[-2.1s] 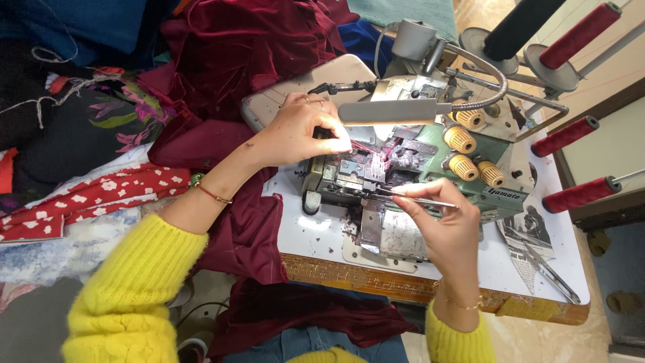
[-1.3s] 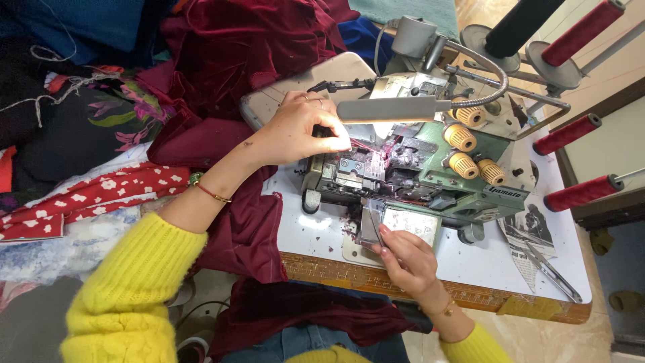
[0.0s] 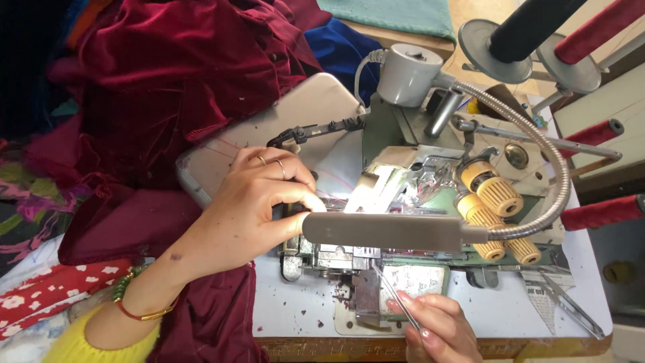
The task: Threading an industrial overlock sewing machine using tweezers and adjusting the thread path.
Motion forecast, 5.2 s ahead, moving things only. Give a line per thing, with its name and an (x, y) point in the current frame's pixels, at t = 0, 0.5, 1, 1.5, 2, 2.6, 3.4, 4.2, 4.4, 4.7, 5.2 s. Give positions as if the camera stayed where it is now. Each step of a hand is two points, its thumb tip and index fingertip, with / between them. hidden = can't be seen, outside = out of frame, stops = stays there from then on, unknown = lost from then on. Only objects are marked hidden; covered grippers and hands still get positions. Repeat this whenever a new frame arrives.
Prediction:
metal tweezers: (400, 304) (405, 336) (374, 308) (392, 318) (419, 331) (421, 309) (429, 312) (426, 321) (430, 323) (425, 317) (429, 309)
left hand: (302, 212)/(308, 221) (314, 216)/(304, 220) (323, 224)/(314, 217) (321, 225)/(313, 223) (318, 224)/(316, 231) (321, 221)/(314, 217) (318, 222)/(312, 209) (321, 224)/(319, 215) (301, 221)/(301, 201) (297, 283)/(298, 269) (311, 306)/(319, 301)
right hand: (413, 330)/(426, 327) (400, 344)/(413, 350) (366, 311)/(366, 324) (383, 325)/(384, 343) (417, 347)/(422, 338) (423, 322)/(419, 304) (430, 315)/(430, 313) (437, 331)/(432, 326) (439, 332)/(434, 327) (424, 319)/(417, 312) (439, 325)/(442, 330)

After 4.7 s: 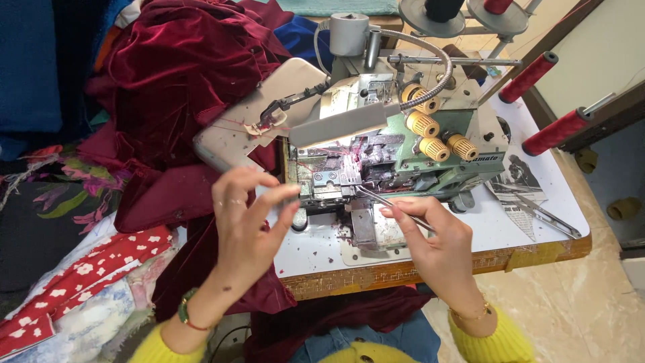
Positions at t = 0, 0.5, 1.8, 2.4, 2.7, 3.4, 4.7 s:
metal tweezers: (397, 210) (401, 206) (408, 208) (431, 212) (424, 218) (386, 217) (380, 215)
left hand: (296, 199)/(294, 185) (311, 222)/(316, 214) (314, 222)/(319, 215) (306, 227)/(313, 227) (309, 226)/(315, 223) (311, 216)/(312, 203) (320, 224)/(323, 213)
right hand: (397, 211)/(391, 209) (411, 217)/(412, 218) (421, 216)/(421, 212) (437, 226)/(445, 218) (421, 222)/(422, 215) (391, 229)/(396, 233) (379, 217)/(381, 222)

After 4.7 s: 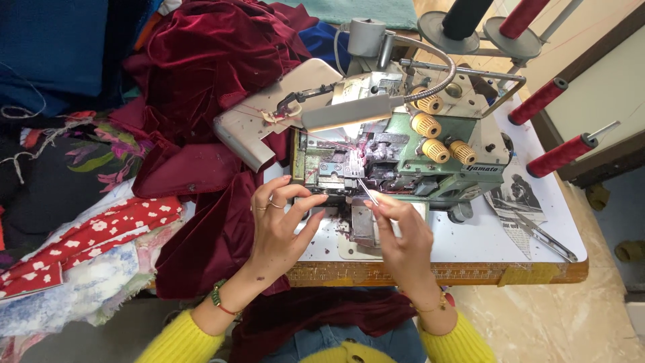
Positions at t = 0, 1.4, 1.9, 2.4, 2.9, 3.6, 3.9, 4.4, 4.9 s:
metal tweezers: (379, 207) (394, 226) (396, 215) (385, 215) (405, 215) (408, 198) (413, 197) (413, 200) (407, 219)
left hand: (321, 211)/(325, 199) (347, 227)/(353, 218) (347, 232)/(350, 224) (353, 237)/(357, 230) (350, 235)/(354, 228) (353, 232)/(361, 225) (355, 231)/(365, 224) stops
right hand: (378, 209)/(379, 214) (394, 230)/(397, 236) (397, 217)/(401, 223) (379, 214)/(381, 216) (421, 216)/(415, 213) (414, 196)/(410, 198) (421, 200)/(415, 200) (420, 203)/(413, 203) (411, 227)/(409, 217)

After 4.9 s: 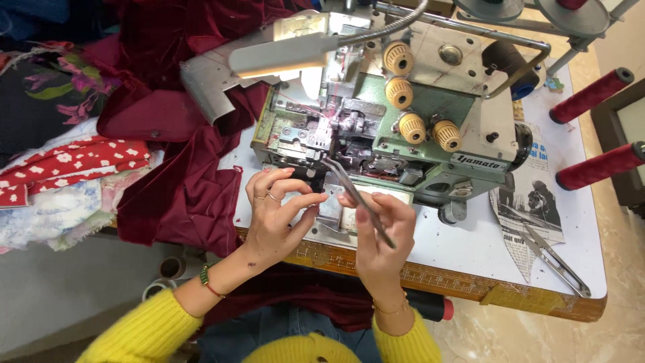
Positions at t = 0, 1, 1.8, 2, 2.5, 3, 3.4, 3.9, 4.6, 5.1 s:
metal tweezers: (361, 202) (339, 181) (341, 206) (342, 218) (363, 220) (375, 219) (367, 213) (363, 201) (349, 170) (350, 165)
left hand: (315, 204)/(324, 198) (294, 209)/(298, 203) (285, 207)/(291, 201) (286, 207)/(292, 200) (263, 190)/(266, 181) (227, 136)/(231, 127) (248, 114)/(243, 104) (267, 94)/(263, 81) (269, 88)/(272, 76) (270, 91)/(270, 79)
right hand: (362, 211)/(364, 200) (338, 184)/(339, 186) (341, 214)/(343, 210) (338, 216)/(340, 215) (361, 224)/(367, 217) (374, 233)/(384, 232) (361, 218)/(368, 215) (364, 211)/(376, 207) (345, 171)/(358, 163) (339, 148)/(344, 183)

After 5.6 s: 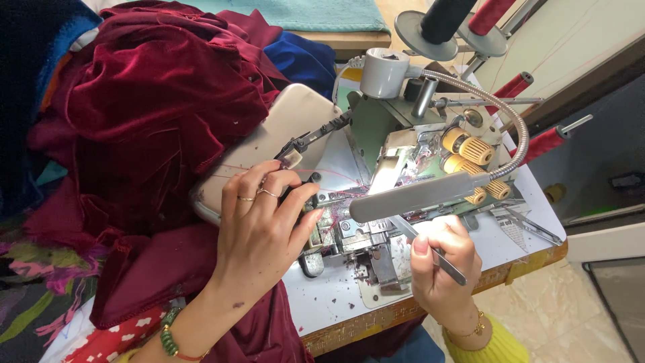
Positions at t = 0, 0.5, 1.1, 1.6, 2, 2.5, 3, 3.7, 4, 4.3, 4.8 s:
metal tweezers: (428, 248) (418, 252) (447, 266) (422, 258) (449, 273) (420, 259) (404, 267) (415, 271) (416, 265) (415, 266) (413, 270)
right hand: (423, 238)/(423, 259) (411, 249)/(414, 243) (444, 270)/(448, 254) (412, 256)/(417, 248) (445, 270)/(441, 260) (415, 259)/(413, 253) (391, 270)/(393, 267) (404, 275)/(407, 269) (403, 271)/(406, 260) (402, 274)/(403, 262) (403, 267)/(401, 266)

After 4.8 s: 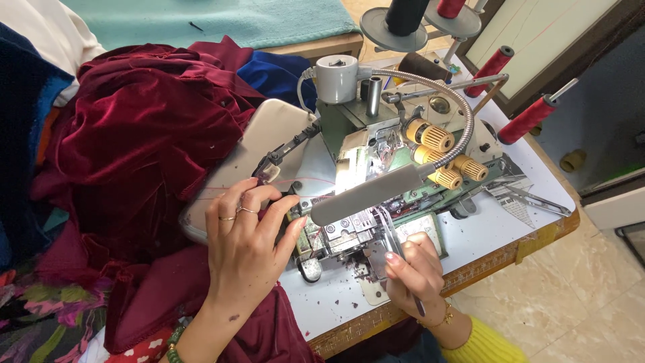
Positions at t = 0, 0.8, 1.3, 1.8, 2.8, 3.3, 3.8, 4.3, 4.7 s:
metal tweezers: (401, 262) (403, 257) (410, 246) (414, 239) (404, 234) (412, 225) (410, 222) (421, 220) (421, 211)
right hand: (392, 260)/(388, 260) (394, 260)/(394, 253) (403, 245)/(405, 248) (407, 232)/(411, 235) (392, 234)/(401, 237) (406, 221)/(406, 218) (400, 222)/(398, 220) (418, 224)/(413, 221) (423, 210)/(413, 219)

